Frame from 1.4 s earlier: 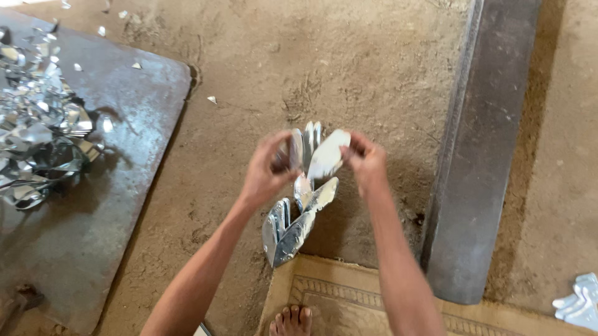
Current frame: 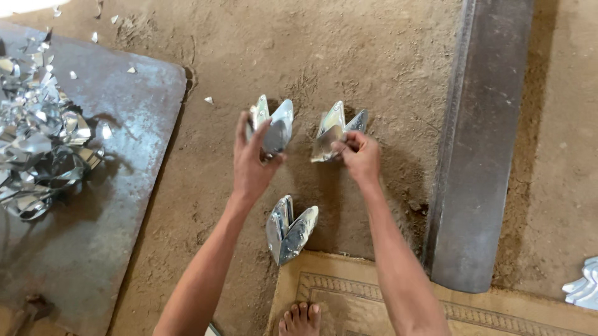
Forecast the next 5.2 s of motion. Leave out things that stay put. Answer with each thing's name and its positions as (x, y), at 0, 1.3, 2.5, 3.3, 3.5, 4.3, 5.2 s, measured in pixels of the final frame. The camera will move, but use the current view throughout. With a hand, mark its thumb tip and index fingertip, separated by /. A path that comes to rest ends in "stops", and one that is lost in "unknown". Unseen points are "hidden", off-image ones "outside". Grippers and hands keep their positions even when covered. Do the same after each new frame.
bunch of nested metal corner pieces: (290, 227) (298, 196) (291, 222) (309, 207) (302, 211) (263, 150) (255, 162)
left hand: (284, 160)/(270, 119) (307, 223)/(305, 168) (297, 202)/(295, 178) (328, 238)/(324, 175) (317, 245)/(315, 182) (271, 172)/(261, 135) (304, 233)/(305, 182)
right hand: (334, 137)/(337, 129) (303, 200)/(305, 178) (316, 216)/(307, 210) (324, 212)/(335, 169) (312, 217)/(319, 177) (340, 159)/(347, 139) (296, 219)/(299, 191)

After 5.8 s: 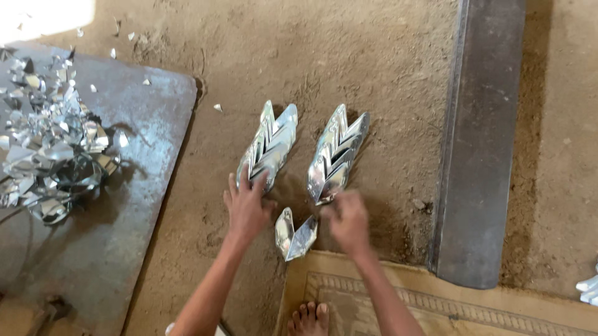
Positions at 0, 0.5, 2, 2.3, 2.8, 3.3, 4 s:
folded shiny metal corner piece: hidden hidden hidden hidden (340, 235) outside (418, 242)
left hand: (274, 206)/(266, 169) (310, 259)/(305, 208) (334, 173)/(326, 163) (334, 225)/(331, 207) (332, 210)/(352, 210) (356, 335)/(355, 325) (410, 236)/(411, 225)
right hand: (321, 205)/(330, 185) (305, 240)/(304, 220) (345, 164)/(345, 139) (464, 283)/(457, 259) outside outside (557, 326)/(561, 327)

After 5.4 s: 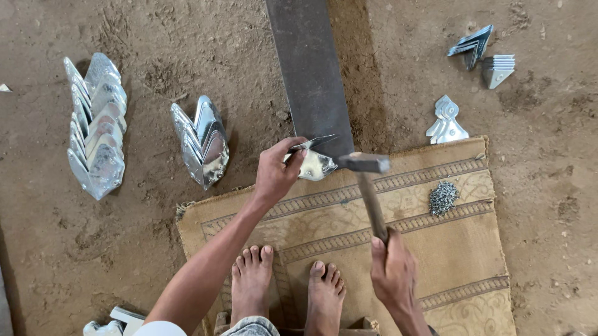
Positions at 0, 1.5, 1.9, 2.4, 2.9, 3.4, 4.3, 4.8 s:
wooden-handled hammer: (369, 194) (355, 213) (355, 213) (358, 214) (401, 222) (370, 184) (421, 211) (377, 219)
folded shiny metal corner piece: (313, 159) (320, 135) (324, 136) (319, 135) (328, 141) (328, 140) (327, 138) (314, 145)
left hand: (305, 151)/(305, 139) (318, 169)/(302, 116) (316, 165)/(303, 107) (306, 155)/(293, 100) (318, 168)/(312, 109) (320, 169)/(316, 110) (321, 168)/(314, 109) (300, 153)/(286, 125)
right hand: (375, 241)/(381, 237) (465, 211)/(468, 205) (378, 194)/(379, 191) (367, 244)/(377, 237) (385, 251)/(385, 247) (378, 237)/(380, 240) (404, 238)/(421, 235) (361, 237)/(366, 232)

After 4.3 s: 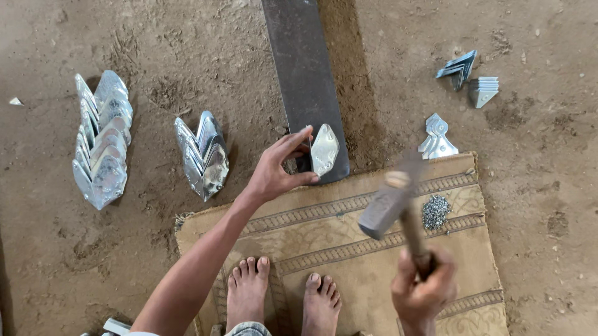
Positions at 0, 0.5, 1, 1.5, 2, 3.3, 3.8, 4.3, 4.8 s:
wooden-handled hammer: (406, 217) (369, 228) (362, 242) (362, 242) (363, 229) (352, 228) (352, 228) (352, 228) (359, 224)
folded shiny metal corner piece: (323, 151) (311, 159) (306, 162) (305, 153) (309, 163) (256, 119) (250, 118) stops
folded shiny metal corner piece: hidden hidden hidden hidden hidden hidden hidden (211, 152) (301, 164)
left hand: (318, 180)/(311, 124) (297, 166)/(284, 139) (301, 155)/(298, 155) (293, 147)/(297, 145) (303, 155)/(300, 149) (249, 99)/(241, 111) (211, 182)/(195, 166) (186, 153)/(193, 141) (298, 162)/(297, 148)
right hand: (398, 249)/(414, 247) (357, 250)/(362, 246) (458, 227)/(461, 223) (321, 190)/(325, 184) (374, 279)/(377, 273) (429, 217)/(438, 216) (457, 233)/(457, 232) (355, 206)/(355, 200) (363, 253)/(377, 246)

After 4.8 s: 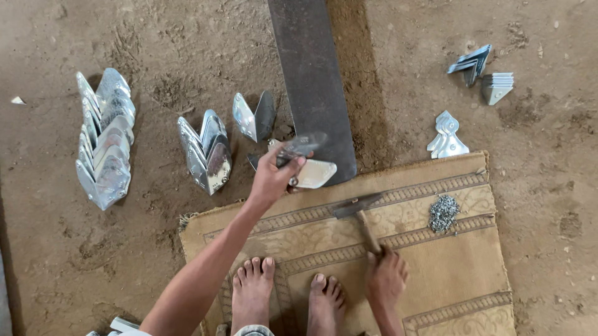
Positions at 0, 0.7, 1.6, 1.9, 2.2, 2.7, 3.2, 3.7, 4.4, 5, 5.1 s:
wooden-handled hammer: (365, 226) (386, 206) (370, 226) (368, 231) (368, 231) (368, 231) (368, 231) (368, 231) (368, 231) (384, 221) (414, 245)
folded shiny metal corner piece: (306, 163) (313, 167) (310, 167) (318, 170) (329, 164) (333, 159) (329, 149) (305, 138) (314, 147) (331, 156) (333, 156)
left hand: (303, 161)/(303, 146) (307, 161)/(309, 148) (304, 163)/(303, 149) (310, 203)/(291, 152) (321, 196)/(317, 149) (321, 185)/(323, 139) (317, 162)/(307, 133) (277, 134)/(272, 111) (288, 141)/(286, 115) (323, 163)/(314, 124) (324, 165)/(315, 124)
right hand: (368, 252)/(382, 245) (392, 251)/(392, 250) (364, 246)/(370, 244) (435, 224)/(448, 223) (461, 230)/(464, 232) (425, 221)/(431, 216) (360, 228)/(363, 221) (342, 190)/(344, 184) (339, 176)/(339, 170) (387, 279)/(385, 274) (391, 272)/(390, 266)

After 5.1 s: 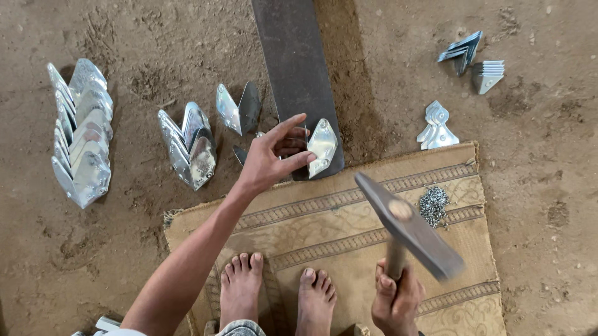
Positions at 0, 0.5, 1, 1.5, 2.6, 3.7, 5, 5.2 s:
wooden-handled hammer: (402, 238) (396, 224) (520, 282) (349, 225) (349, 225) (475, 249) (353, 230) (353, 230)
folded shiny metal corner piece: (320, 148) (322, 147) (321, 148) (283, 190) (304, 145) (305, 144) (242, 109) (242, 109)
folded shiny metal corner piece: (243, 154) (243, 154) (243, 154) (243, 154) (243, 154) (243, 154) (243, 154) (255, 177)
left hand: (312, 158)/(302, 116) (315, 158)/(306, 115) (314, 160)/(306, 117) (276, 174)/(266, 155) (296, 139)/(299, 138) (299, 136)/(293, 130) (260, 170)/(265, 141) (265, 154)/(270, 152)
right hand: (381, 265)/(380, 258) (374, 252)/(376, 246) (426, 273)/(421, 258) (416, 221)/(421, 220) (326, 177)/(329, 168) (418, 274)/(426, 256) (450, 225)/(450, 227) (447, 235)/(448, 233)

